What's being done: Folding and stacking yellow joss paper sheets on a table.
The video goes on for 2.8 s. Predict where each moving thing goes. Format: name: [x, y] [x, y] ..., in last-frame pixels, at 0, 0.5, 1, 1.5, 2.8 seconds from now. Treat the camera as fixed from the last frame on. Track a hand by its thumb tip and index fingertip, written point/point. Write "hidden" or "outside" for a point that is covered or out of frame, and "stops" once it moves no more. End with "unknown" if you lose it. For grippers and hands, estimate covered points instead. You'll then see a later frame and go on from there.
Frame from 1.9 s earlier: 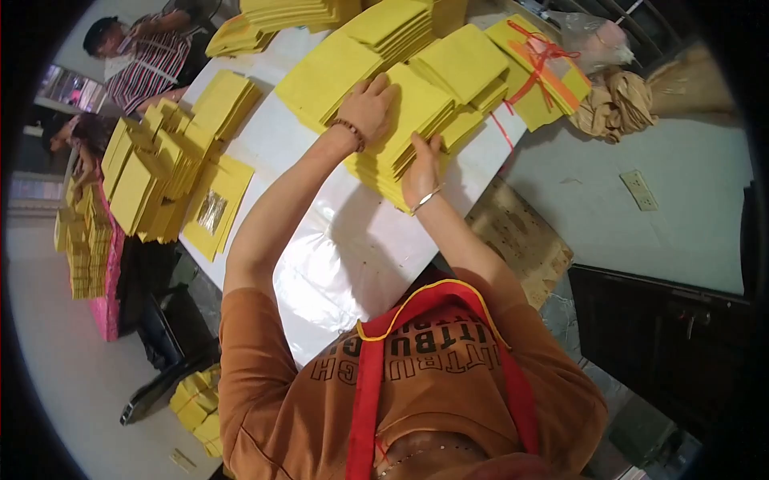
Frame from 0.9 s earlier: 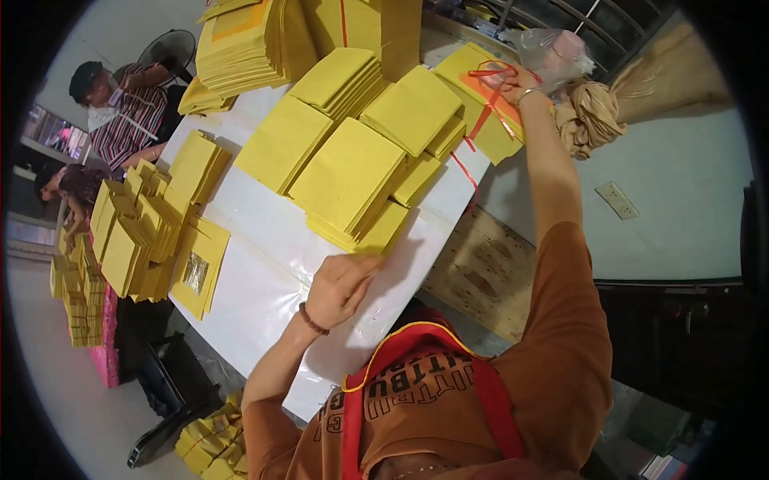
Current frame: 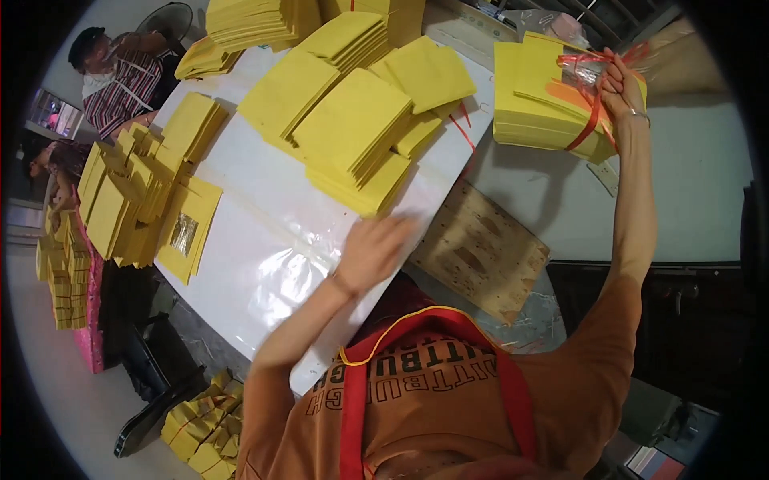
thick bundle of yellow joss paper with silver foil and orange stripes: [559, 96] [571, 165] [563, 183] [477, 298] [252, 341]
red plastic ribbon: [595, 79] [601, 152] [595, 169] [459, 349] [225, 316]
folded yellow joss paper packet: [430, 74] [416, 71] [415, 65] stops
left hand: [395, 236]/[406, 214] [453, 108]/[459, 98] [466, 114]/[477, 100] [368, 234]/[413, 224] [233, 273]/[224, 233]
right hand: [612, 51]/[601, 47] [632, 144]/[623, 137] [620, 175]/[610, 166] [559, 289]/[526, 295] [241, 290]/[241, 259]

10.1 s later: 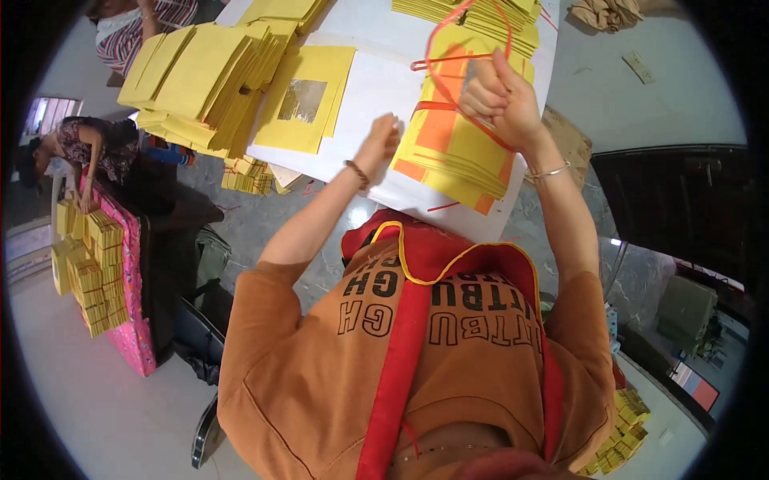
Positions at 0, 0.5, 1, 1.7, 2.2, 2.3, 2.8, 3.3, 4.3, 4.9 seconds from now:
thick bundle of yellow joss paper with silver foil and orange stripes: [463, 126] [481, 135] [481, 135] [481, 135] [481, 135] [481, 135] [481, 132] [495, 139] [472, 153] [481, 116]
red plastic ribbon: [454, 78] [510, 99] [435, 94] [444, 57] [428, 49] [384, 57] [349, 112] [397, 47] stops
left hand: [397, 122]/[406, 130] [443, 120]/[442, 102] outside unknown
right hand: [500, 51]/[509, 96] [532, 73]/[495, 90] [669, 109]/[657, 84] [581, 128]/[592, 111] [606, 87]/[597, 83] [619, 79]/[609, 73] [542, 77]/[528, 73] [555, 110]/[523, 85] [504, 170]/[493, 159] [538, 140]/[522, 119]

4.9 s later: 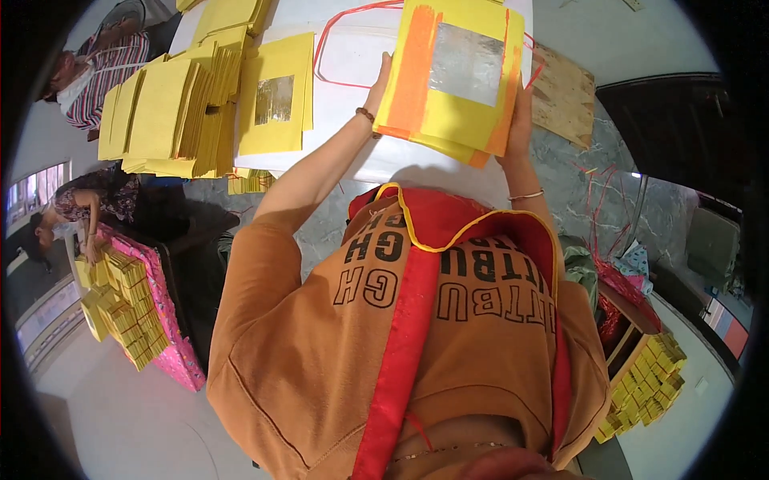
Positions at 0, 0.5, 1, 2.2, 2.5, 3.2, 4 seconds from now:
thick bundle of yellow joss paper with silver foil and orange stripes: [454, 74] [459, 72] [456, 69] [465, 62] [461, 66] [452, 62] [453, 72]
left hand: [387, 57]/[419, 61] [449, 144]/[473, 104] [444, 136]/[496, 124] [453, 120]/[499, 118] [454, 132]/[493, 122] [364, 9]/[385, 14] [396, 42]/[419, 50]
right hand: [529, 87]/[506, 65] [464, 170]/[514, 114] [471, 156]/[500, 135] [495, 136]/[505, 111] [502, 134]/[501, 115] [539, 40]/[511, 25] [518, 62]/[497, 56]

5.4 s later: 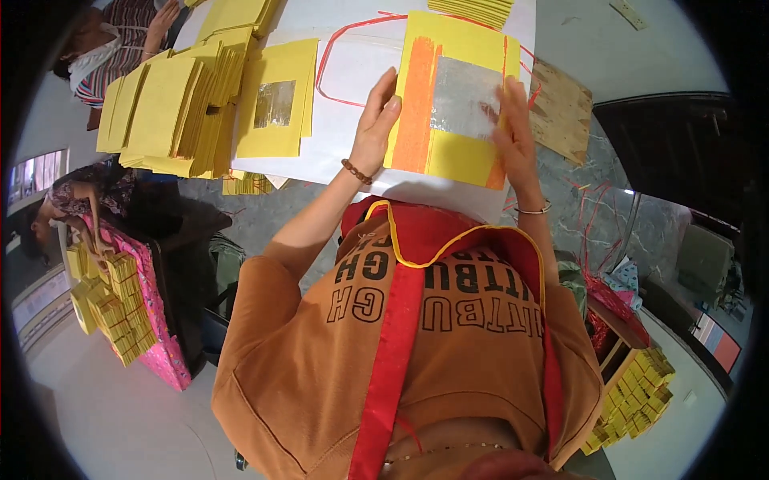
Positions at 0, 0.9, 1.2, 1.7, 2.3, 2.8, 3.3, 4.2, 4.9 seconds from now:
thick bundle of yellow joss paper with silver foil and orange stripes: [457, 100] [462, 96] [462, 98] [461, 98] [458, 97] [462, 100] [457, 100] [462, 77] [462, 77]
left hand: [396, 99]/[394, 72] [417, 122]/[408, 73] [438, 179]/[454, 130] [434, 175]/[456, 132] [431, 172]/[454, 128] [421, 166]/[434, 126] [385, 89]/[386, 76] [413, 121]/[411, 117] [406, 122]/[404, 128]
right hand: [492, 130]/[495, 92] [546, 113]/[531, 81] [523, 122]/[520, 84] [476, 129]/[477, 99] [472, 157]/[471, 133] [467, 183]/[465, 139] [496, 150]/[502, 102] [498, 155]/[490, 130] [515, 144]/[503, 113]

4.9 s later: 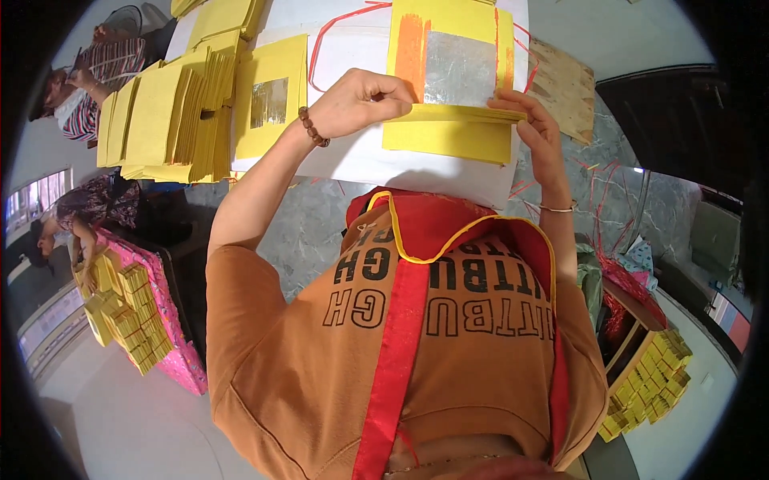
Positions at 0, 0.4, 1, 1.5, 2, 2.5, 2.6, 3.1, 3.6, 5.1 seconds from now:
red plastic ribbon: [324, 30] [324, 30] [324, 30] [324, 30] [324, 30] [324, 30] [324, 30] [324, 30] [324, 30] [398, 94]
sheaf of yellow joss paper sheets: [454, 82] [453, 83] [455, 76] [456, 112] [455, 66] [452, 69] [451, 66] [447, 69] [448, 67] [453, 73]
left hand: [401, 107]/[400, 113] [401, 107]/[400, 114] [376, 98]/[417, 76] [394, 117]/[420, 104] [402, 73]/[399, 53] [401, 73]/[412, 58] [397, 67]/[404, 46] [450, 135]/[463, 82] [451, 136]/[460, 83] [381, 119]/[394, 105]
right hand: [516, 122]/[502, 92] [514, 127]/[501, 93] [500, 116]/[498, 100] [489, 140]/[482, 120] [503, 90]/[502, 64] [494, 89]/[494, 68] [494, 88]/[493, 69] [489, 93]/[498, 64] [458, 111]/[466, 73] [468, 114]/[472, 75]

